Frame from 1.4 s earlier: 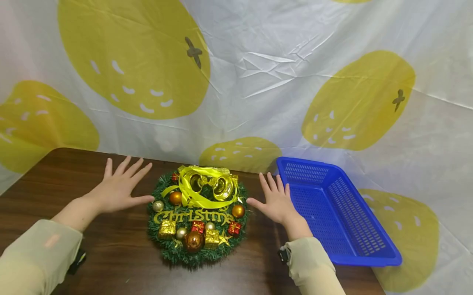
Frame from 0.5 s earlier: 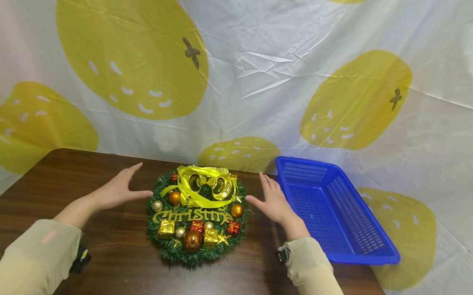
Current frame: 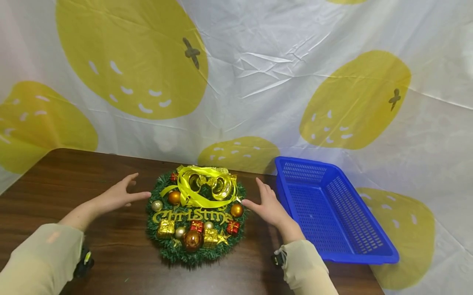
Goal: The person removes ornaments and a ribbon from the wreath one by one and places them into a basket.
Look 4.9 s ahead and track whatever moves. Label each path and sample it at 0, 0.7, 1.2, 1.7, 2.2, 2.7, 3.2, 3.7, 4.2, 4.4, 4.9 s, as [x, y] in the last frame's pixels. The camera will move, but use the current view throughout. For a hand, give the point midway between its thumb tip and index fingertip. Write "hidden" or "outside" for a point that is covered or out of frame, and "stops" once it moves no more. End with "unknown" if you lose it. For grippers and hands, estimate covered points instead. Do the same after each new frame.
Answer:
orange ball ornament: [236, 210] [236, 210] [236, 210] [236, 210] [236, 210] [237, 208] [240, 202] [240, 195] [243, 191] [245, 188] [251, 182]
left hand: [152, 181] [156, 191] [161, 197] [161, 203] stops
right hand: [252, 186] [245, 195] [244, 199] [240, 202] [238, 206] [240, 204] [241, 199] [242, 192] [245, 186] [247, 184] [253, 178]

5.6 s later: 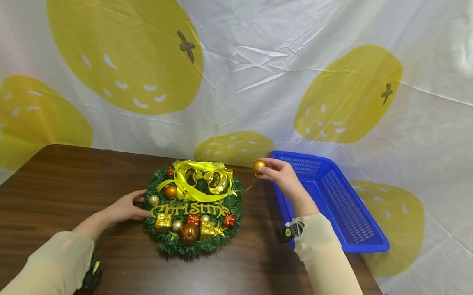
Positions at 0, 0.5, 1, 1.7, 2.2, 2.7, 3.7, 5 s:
orange ball ornament: [259, 166] [269, 161] [281, 158] [301, 160] [309, 167] [309, 179] hidden hidden
right hand: [260, 164] [269, 159] [281, 156] [300, 158] [307, 165] [307, 176] [296, 169] [244, 182]

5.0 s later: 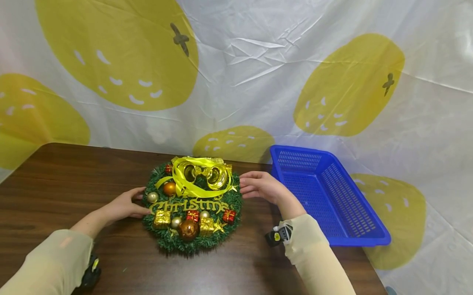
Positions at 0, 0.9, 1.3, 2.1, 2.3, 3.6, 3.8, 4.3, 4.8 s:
small pale gold ball ornament: [205, 215] [205, 215] [205, 215] [203, 214] [204, 215] [208, 204] [210, 201] [221, 194] [229, 189]
right hand: [243, 178] [224, 192] [215, 199] [205, 210] [205, 210] [212, 198] [214, 195] [225, 187] [232, 182]

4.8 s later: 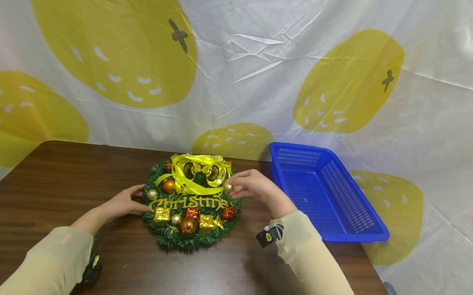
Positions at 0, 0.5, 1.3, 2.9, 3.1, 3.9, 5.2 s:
small pale gold ball ornament: [228, 187] [236, 182] [258, 175] [303, 176] [304, 179] [307, 180] [298, 200]
right hand: [231, 180] [239, 176] [260, 170] [304, 172] [305, 174] [307, 176] [284, 167]

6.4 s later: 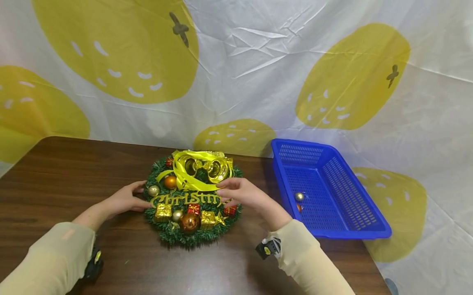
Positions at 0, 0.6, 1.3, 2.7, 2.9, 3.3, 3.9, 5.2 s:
large shiny bronze ball ornament: [190, 223] [190, 223] [189, 222] [195, 204] [202, 198] [217, 185] [239, 173] [302, 164]
right hand: [222, 187] [203, 200] [194, 214] [201, 201] [207, 193] [220, 180] [243, 168] [302, 160]

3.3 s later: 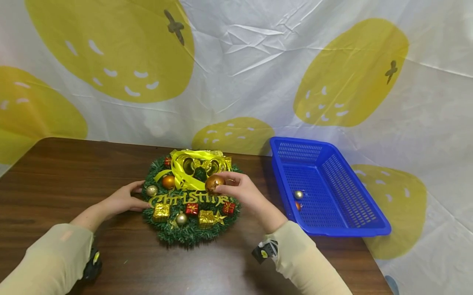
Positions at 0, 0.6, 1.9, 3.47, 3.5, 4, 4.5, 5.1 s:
large shiny bronze ball ornament: [215, 184] [238, 172] [300, 162] [294, 194] stops
right hand: [218, 180] [241, 167] [300, 158] [282, 158] [280, 158] [256, 161] [225, 176] [203, 190]

